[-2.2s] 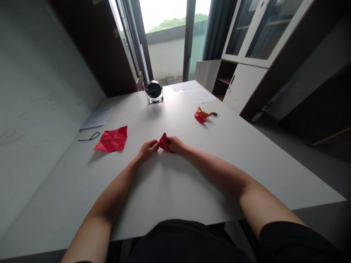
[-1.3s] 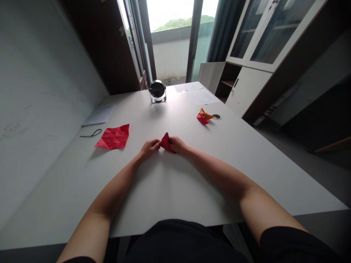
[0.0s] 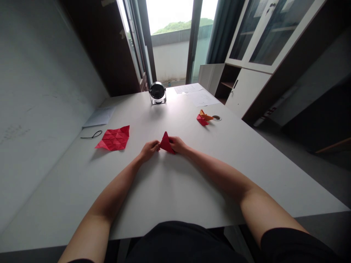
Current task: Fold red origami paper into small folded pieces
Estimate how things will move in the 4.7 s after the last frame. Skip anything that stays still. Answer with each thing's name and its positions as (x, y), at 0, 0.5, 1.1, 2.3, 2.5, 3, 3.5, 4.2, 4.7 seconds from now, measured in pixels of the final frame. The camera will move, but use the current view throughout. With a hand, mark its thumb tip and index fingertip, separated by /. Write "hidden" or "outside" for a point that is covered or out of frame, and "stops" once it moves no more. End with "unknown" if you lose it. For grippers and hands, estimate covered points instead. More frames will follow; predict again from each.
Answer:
right hand: (166, 143)/(165, 144) (167, 141)/(165, 143) (168, 137)/(167, 141) (166, 140)/(166, 141) (165, 142)/(165, 141) (168, 135)/(169, 142) (165, 144)/(165, 143) (167, 139)/(166, 143) (165, 144)/(164, 145)

